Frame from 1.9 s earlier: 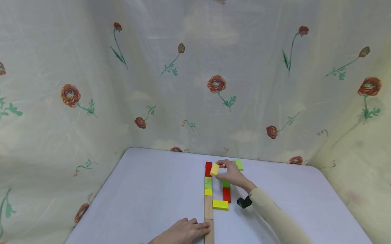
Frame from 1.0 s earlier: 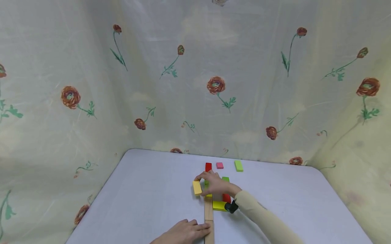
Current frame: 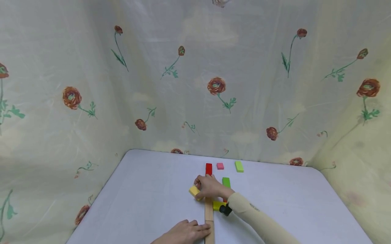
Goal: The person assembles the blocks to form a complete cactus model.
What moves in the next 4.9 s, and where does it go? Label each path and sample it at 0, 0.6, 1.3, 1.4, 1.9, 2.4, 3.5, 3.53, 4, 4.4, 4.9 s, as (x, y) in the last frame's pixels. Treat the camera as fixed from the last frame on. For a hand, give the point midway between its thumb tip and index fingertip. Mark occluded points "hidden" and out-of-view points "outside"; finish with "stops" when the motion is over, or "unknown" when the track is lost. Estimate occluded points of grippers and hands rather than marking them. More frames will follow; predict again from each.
left hand: (213, 235) (212, 236) (213, 236) (213, 236) (212, 236) (213, 237) (224, 204) (225, 199) (237, 163) (242, 163) (243, 164)
right hand: (198, 187) (198, 191) (201, 193) (201, 193) (201, 188) (228, 177) (230, 185) (230, 185) (231, 185) stops

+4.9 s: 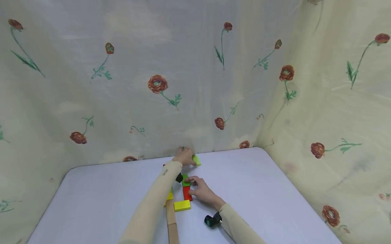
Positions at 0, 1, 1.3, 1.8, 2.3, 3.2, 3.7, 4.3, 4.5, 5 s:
light green rectangular block: (196, 160) (181, 156) (162, 166) (146, 187) (149, 189) (149, 192) stops
left hand: (200, 158) (185, 155) (167, 164) (152, 183) (155, 184) (155, 186) (155, 187) (155, 182) (157, 174) (170, 160)

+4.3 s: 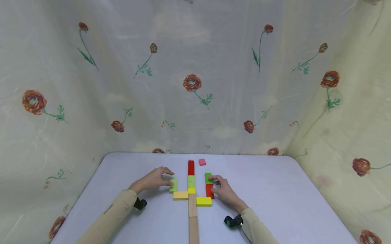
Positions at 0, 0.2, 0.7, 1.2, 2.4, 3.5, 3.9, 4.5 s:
small pink square block: (202, 162) (202, 162) (202, 162) (202, 162) (182, 159) (173, 175) stops
left hand: (180, 176) (183, 169) (195, 157) (206, 155) (189, 159) (181, 171) (181, 172) (171, 150)
right hand: (213, 180) (213, 180) (213, 180) (213, 180) (213, 180) (213, 180) (213, 180) (224, 162)

